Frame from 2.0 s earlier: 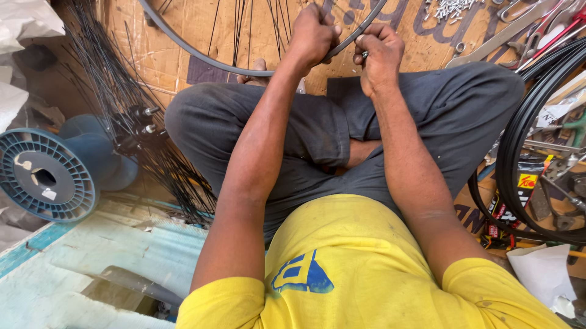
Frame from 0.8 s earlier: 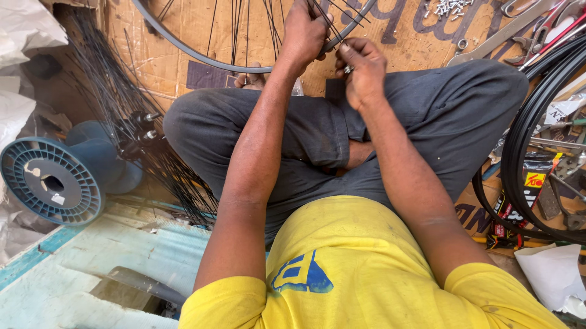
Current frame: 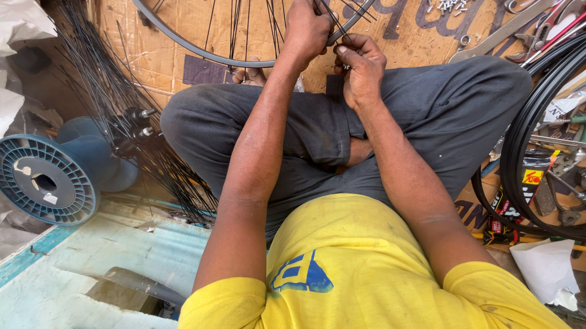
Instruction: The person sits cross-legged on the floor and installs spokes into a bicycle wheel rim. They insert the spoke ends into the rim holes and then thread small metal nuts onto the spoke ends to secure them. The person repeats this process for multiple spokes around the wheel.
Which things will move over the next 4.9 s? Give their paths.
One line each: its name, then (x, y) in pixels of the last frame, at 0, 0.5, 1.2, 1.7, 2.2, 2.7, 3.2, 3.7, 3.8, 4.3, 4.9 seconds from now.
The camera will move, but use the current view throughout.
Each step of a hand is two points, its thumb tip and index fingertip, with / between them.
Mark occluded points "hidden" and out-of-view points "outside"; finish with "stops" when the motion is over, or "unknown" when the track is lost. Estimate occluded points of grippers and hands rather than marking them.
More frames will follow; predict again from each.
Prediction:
bicycle wheel with grey rim and black spokes: (255, 20) (255, 19) (253, 20) (254, 18) (253, 22) (250, 26) (244, 20) (242, 11) (241, 7) (244, 4) (256, 16)
handful of small silver spoke nuts: (346, 67) (341, 66) (343, 63) (346, 67) (346, 62) hidden hidden hidden (380, 47) stops
left hand: (328, 16)/(326, 20) (333, 12)/(327, 21) (333, 13)/(324, 21) (335, 13)/(325, 19) (329, 15)/(327, 22) (322, 11)/(321, 14) (296, 21)/(286, 5) (350, 16)/(343, 14) (347, 20)/(344, 5) (350, 23)/(347, 20) (349, 29)/(349, 30)
right hand: (341, 48)/(344, 41) (354, 38)/(339, 44) (352, 33)/(338, 40) (346, 46)/(349, 34) (348, 33)/(345, 39) (328, 51)/(328, 45) (325, 69)/(326, 64) (383, 22)/(386, 26) (383, 20)/(385, 23) (384, 18)/(385, 21) (386, 17)/(384, 14)

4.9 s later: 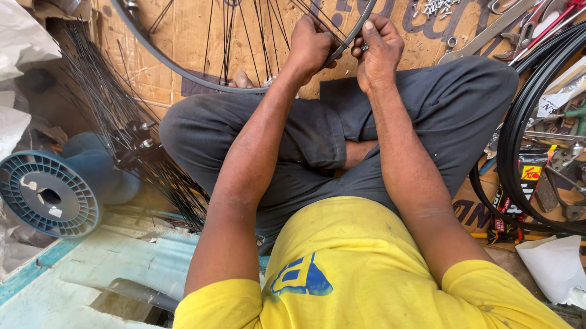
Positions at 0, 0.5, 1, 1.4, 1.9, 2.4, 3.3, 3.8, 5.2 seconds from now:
bicycle wheel with grey rim and black spokes: (243, 27) (247, 23) (249, 29) (248, 25) (250, 20) (248, 23) (249, 21) (242, 21) outside
handful of small silver spoke nuts: (363, 48) (349, 60) (335, 72) (333, 70) (328, 72) (331, 68) (330, 70) (347, 63) hidden
left hand: (333, 36)/(333, 36) (324, 19)/(307, 19) (308, 26)/(315, 21) (318, 25)/(315, 30) (322, 22)/(315, 29) (323, 22)/(316, 29) (318, 30)/(312, 27) (294, 29)/(287, 25) outside
right hand: (367, 22)/(366, 20) (325, 58)/(322, 55) (330, 55)/(332, 51) (334, 55)/(334, 51) (335, 47)/(329, 41) (342, 40)/(333, 45) (335, 46)/(332, 44) (356, 35)/(348, 41) outside

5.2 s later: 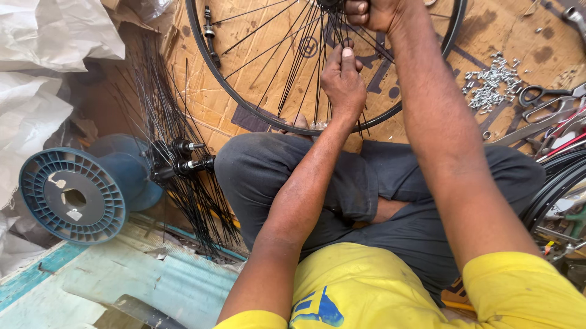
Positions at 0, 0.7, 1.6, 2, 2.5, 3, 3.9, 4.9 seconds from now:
bicycle wheel with grey rim and black spokes: (326, 32) (326, 32) (331, 29) (328, 30) (328, 44) (311, 78) (315, 94) (315, 90)
handful of small silver spoke nuts: hidden hidden hidden hidden (430, 117) (422, 141) (416, 132) (400, 137)
left hand: (347, 49)/(354, 43) (348, 53)/(354, 50) (351, 50)/(357, 46) (354, 48)/(352, 48) (372, 50)/(345, 39) (372, 81)/(370, 81) (385, 103)/(378, 105) (390, 102)/(382, 106)

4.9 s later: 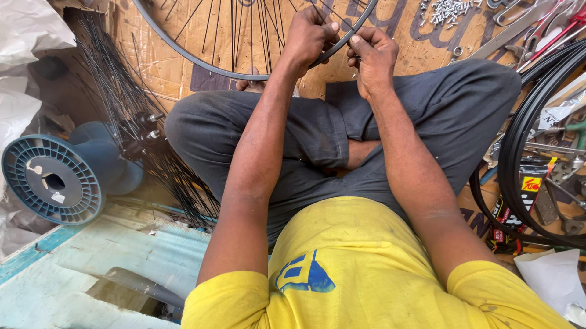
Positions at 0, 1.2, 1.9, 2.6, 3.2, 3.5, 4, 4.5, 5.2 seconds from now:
handful of small silver spoke nuts: (357, 60) (350, 66) (347, 66) (341, 66) (345, 66) (342, 67) (343, 62) (341, 66) (369, 53)
left hand: (337, 22)/(330, 28) (335, 16)/(320, 18) (335, 19)/(323, 23) (337, 20)/(323, 24) (338, 19)/(324, 24) (337, 19)/(323, 23) (337, 17)/(323, 21) (336, 17)/(324, 22) (293, 23)/(275, 14)
right hand: (354, 37)/(354, 36) (344, 49)/(344, 43) (343, 50)/(344, 44) (346, 41)/(339, 42) (348, 43)/(346, 35) (347, 41)/(341, 37) (349, 38)/(344, 35) (348, 38)/(342, 36) (380, 32)/(375, 29)

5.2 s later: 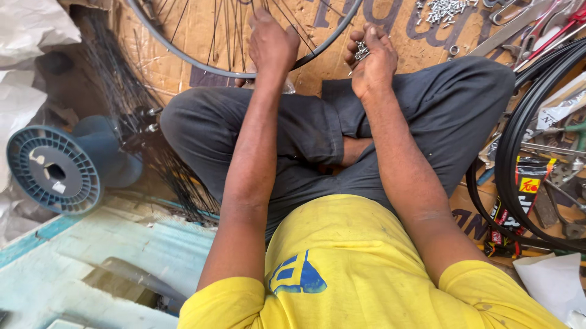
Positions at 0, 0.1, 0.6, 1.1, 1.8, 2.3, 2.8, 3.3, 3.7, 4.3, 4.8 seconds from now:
bicycle wheel with grey rim and black spokes: (244, 23) (246, 24) (242, 24) (242, 29) (238, 23) (240, 19) outside (237, 15) (239, 17) (239, 15) (246, 17)
handful of small silver spoke nuts: (362, 51) (361, 50) (347, 62) (348, 55) (337, 64) (334, 66) (336, 59) (339, 63) (335, 67) (335, 67) (349, 62)
left hand: (285, 24)/(267, 16) (286, 25)/(266, 13) (327, 23)/(319, 25) (319, 26)/(311, 30) (323, 22)/(315, 30) (323, 22)/(320, 34) (325, 19)/(319, 31) (322, 20)/(318, 31) (324, 19)/(317, 30) (323, 20)/(316, 28) (312, 30)/(311, 31)
right hand: (372, 30)/(366, 27) (372, 29)/(365, 27) (346, 35)/(347, 36) (346, 33)/(349, 34) (336, 49)/(337, 44) (332, 41)/(332, 36) (339, 38)/(337, 35) (340, 41)/(337, 36) (335, 35)/(335, 32) (337, 39)/(337, 31) (336, 40)/(333, 43)

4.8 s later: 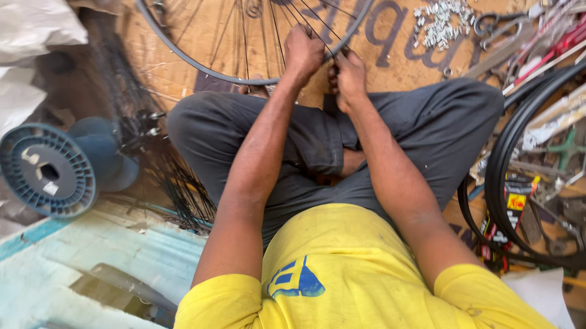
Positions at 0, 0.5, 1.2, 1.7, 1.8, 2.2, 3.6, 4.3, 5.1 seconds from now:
bicycle wheel with grey rim and black spokes: (255, 26) (258, 28) outside outside outside (255, 15) (244, 46) stops
handful of small silver spoke nuts: (349, 73) (364, 69) (355, 79) (348, 86) (347, 88) (388, 55) hidden hidden hidden
left hand: (315, 42)/(315, 43) (282, 24)/(270, 28) outside outside (297, 2)/outside (323, 52)/(321, 56) (324, 44)/(314, 46) stops
right hand: (338, 53)/(335, 55) (366, 51)/(361, 46) outside (340, 32)/(349, 31) (347, 67)/(349, 64) (398, 39)/(395, 30) (327, 66)/(333, 65) (327, 68)/(330, 67) (327, 65)/(328, 65)

